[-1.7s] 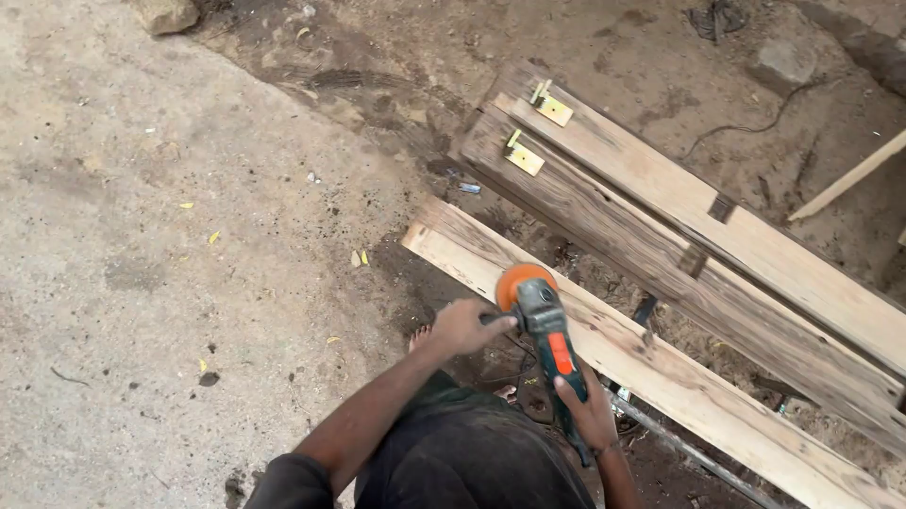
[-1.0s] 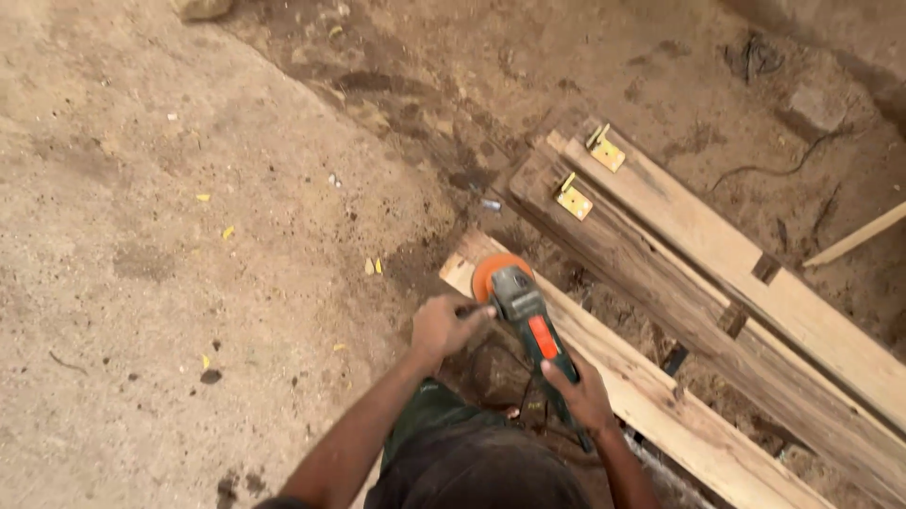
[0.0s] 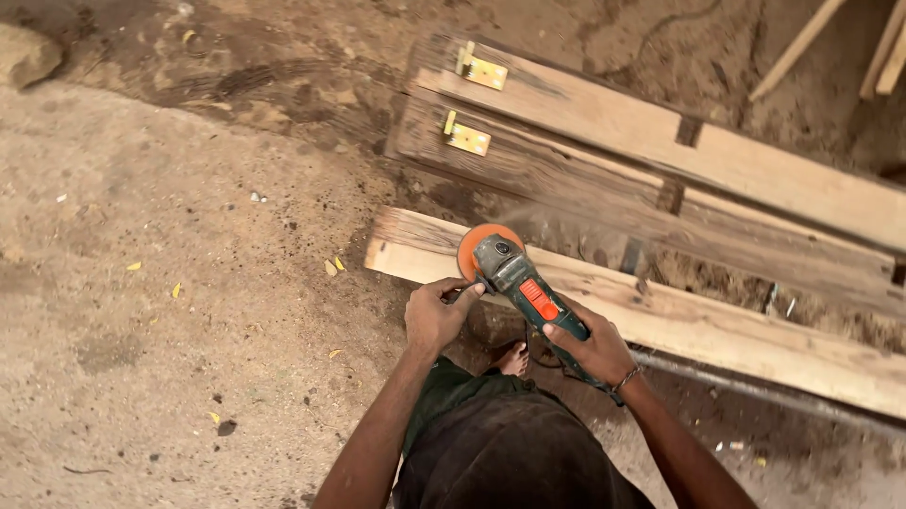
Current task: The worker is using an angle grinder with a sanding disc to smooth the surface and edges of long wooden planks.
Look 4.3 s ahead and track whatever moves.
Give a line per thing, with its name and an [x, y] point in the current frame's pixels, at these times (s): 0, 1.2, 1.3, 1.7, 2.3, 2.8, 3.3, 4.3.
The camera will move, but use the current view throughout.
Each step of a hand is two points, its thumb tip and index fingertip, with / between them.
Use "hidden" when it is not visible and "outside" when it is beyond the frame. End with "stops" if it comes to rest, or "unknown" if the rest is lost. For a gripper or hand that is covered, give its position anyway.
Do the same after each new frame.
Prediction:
green angle grinder with orange sanding disc: [527, 290] [682, 342] [692, 348] [724, 365] [541, 276] [448, 262] [517, 286] [677, 354]
left hand: [482, 289]/[470, 287] [648, 328]/[628, 318] [660, 333]/[636, 324] [698, 344]/[670, 333] [507, 276]/[488, 271] [403, 270]/[393, 268] [474, 287]/[461, 283] [639, 340]/[617, 333]
right hand: [547, 331]/[552, 295] [694, 386]/[694, 356] [703, 392]/[701, 364] [731, 410]/[731, 386] [564, 314]/[567, 280] [469, 296]/[478, 262] [536, 324]/[542, 289] [693, 398]/[692, 363]

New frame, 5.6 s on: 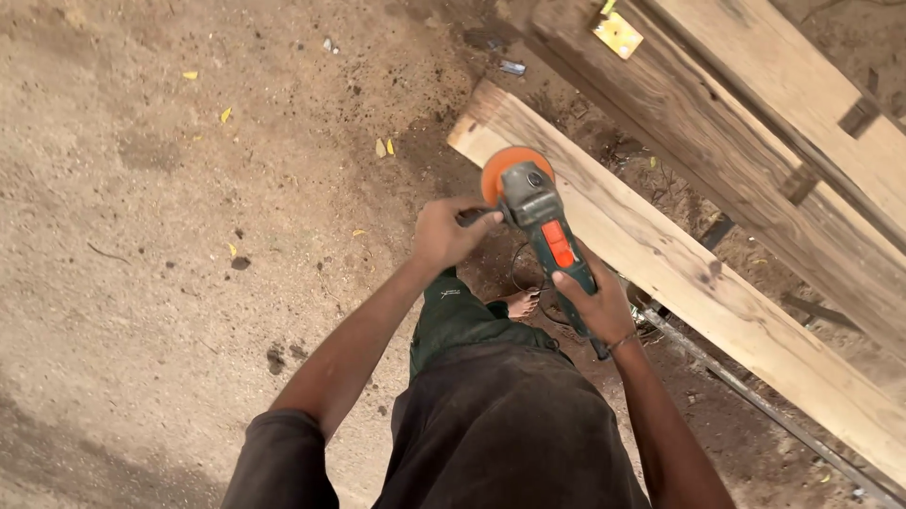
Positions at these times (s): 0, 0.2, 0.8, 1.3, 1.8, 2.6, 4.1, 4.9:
green angle grinder with orange sanding disc: [546, 233] [526, 216] [529, 203] [531, 200] [568, 256] [674, 332] [722, 398] [580, 253]
left hand: [498, 224]/[490, 213] [476, 205]/[468, 195] [478, 189]/[469, 182] [480, 189]/[471, 182] [519, 241]/[508, 230] [639, 305]/[622, 292] [716, 367]/[696, 343] [533, 233]/[526, 226]
right hand: [556, 276]/[571, 240] [534, 257]/[551, 221] [538, 247]/[552, 217] [539, 243]/[554, 214] [574, 301]/[595, 268] [671, 379]/[683, 346] [702, 436]/[689, 430] [597, 310]/[610, 274]

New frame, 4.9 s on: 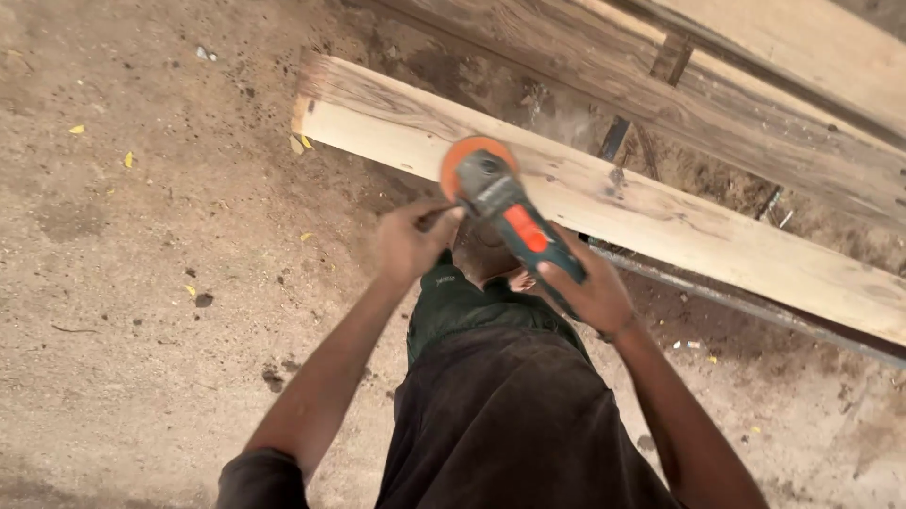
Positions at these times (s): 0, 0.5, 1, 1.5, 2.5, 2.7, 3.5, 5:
green angle grinder with orange sanding disc: [511, 215] [622, 257] [729, 282] [786, 301] [449, 151] [377, 129] [658, 224] [804, 279]
left hand: [458, 212]/[451, 205] [576, 247]/[559, 239] [690, 268]/[667, 258] [750, 283]/[724, 272] [398, 165]/[385, 168] [325, 145]/[322, 153] [613, 221]/[598, 215] [525, 296]/[493, 305]
right hand: [541, 269]/[549, 224] [647, 310]/[656, 269] [752, 336]/[752, 297] [804, 352]/[801, 313] [496, 197]/[490, 148] [427, 179]/[427, 130] [688, 280]/[691, 239] [758, 339]/[780, 320]

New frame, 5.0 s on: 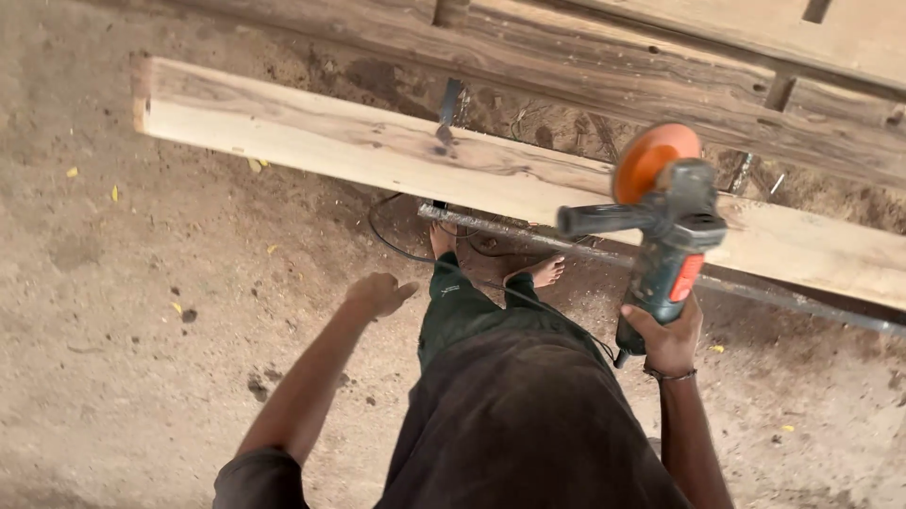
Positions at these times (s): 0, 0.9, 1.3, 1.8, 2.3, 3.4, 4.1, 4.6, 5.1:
green angle grinder with orange sanding disc: [672, 240] [474, 229] [582, 255] [682, 272] [695, 267] [651, 226] [839, 287] [709, 226] [699, 232]
left hand: [418, 283]/[395, 296] [426, 234]/[422, 239] [538, 248]/[523, 243] [645, 257]/[619, 251] [670, 248]/[644, 239] [605, 214]/[591, 213] [811, 257]/[778, 255] [676, 217]/[650, 210] [653, 224]/[633, 219]
right hand: [631, 308]/[656, 286] [492, 277]/[507, 238] [594, 298]/[605, 266] [692, 315]/[703, 288] [697, 312]/[698, 297] [661, 269]/[668, 243] [836, 330]/[834, 314] [720, 268]/[721, 246] [722, 278]/[726, 245]

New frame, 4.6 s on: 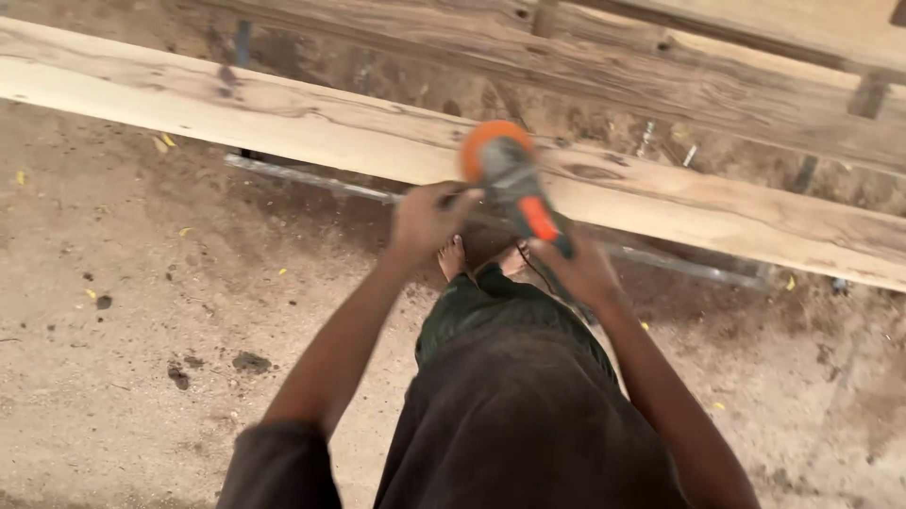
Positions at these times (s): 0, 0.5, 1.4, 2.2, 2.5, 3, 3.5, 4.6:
green angle grinder with orange sanding disc: [524, 202] [505, 209] [693, 275] [520, 211] [581, 242] [655, 283] [398, 198] [507, 241]
left hand: [482, 195]/[469, 189] [453, 204]/[447, 199] [660, 254]/[638, 240] [463, 208]/[455, 201] [526, 232]/[516, 224] [612, 260]/[593, 249] [345, 207]/[340, 200] [450, 238]/[445, 229]
right hand: [534, 244]/[548, 221] [526, 256]/[542, 220] [708, 320]/[703, 304] [542, 259]/[556, 217] [601, 294]/[619, 251] [667, 332]/[676, 298] [430, 242]/[437, 196] [525, 295]/[545, 249]

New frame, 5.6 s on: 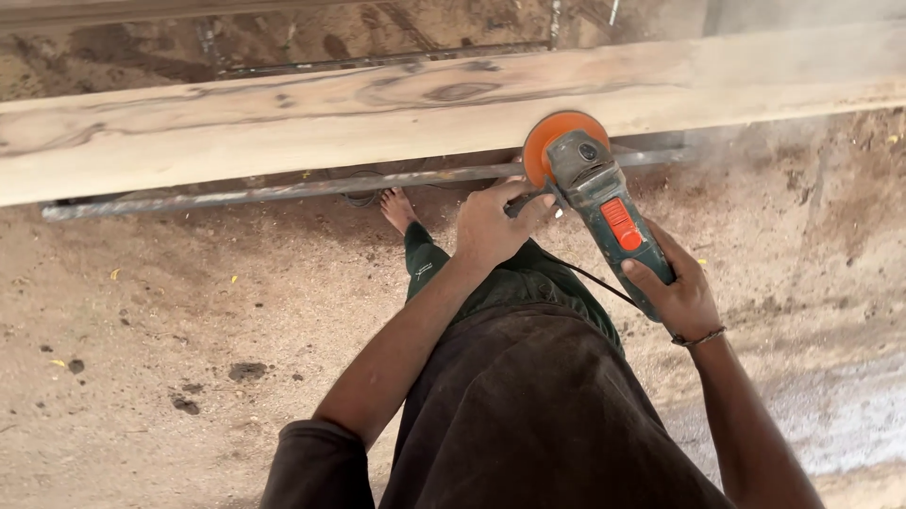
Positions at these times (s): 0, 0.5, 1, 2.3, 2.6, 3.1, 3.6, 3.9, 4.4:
green angle grinder with orange sanding disc: [606, 208] [683, 222] [501, 204] [672, 208] [517, 184] [577, 168] [637, 165] [693, 172] [511, 151]
left hand: [550, 203]/[536, 196] [642, 203]/[623, 188] [452, 205]/[441, 193] [633, 188]/[611, 163] [469, 185]/[460, 178] [519, 170]/[508, 162] [584, 162]/[570, 160] [652, 154]/[629, 150] [461, 166]/[450, 159]
right hand: [626, 263]/[639, 218] [689, 277]/[702, 243] [530, 259]/[540, 205] [674, 264]/[680, 237] [547, 235]/[554, 182] [608, 218]/[618, 172] [661, 218]/[671, 175] [699, 227]/[706, 195] [557, 200]/[567, 152]

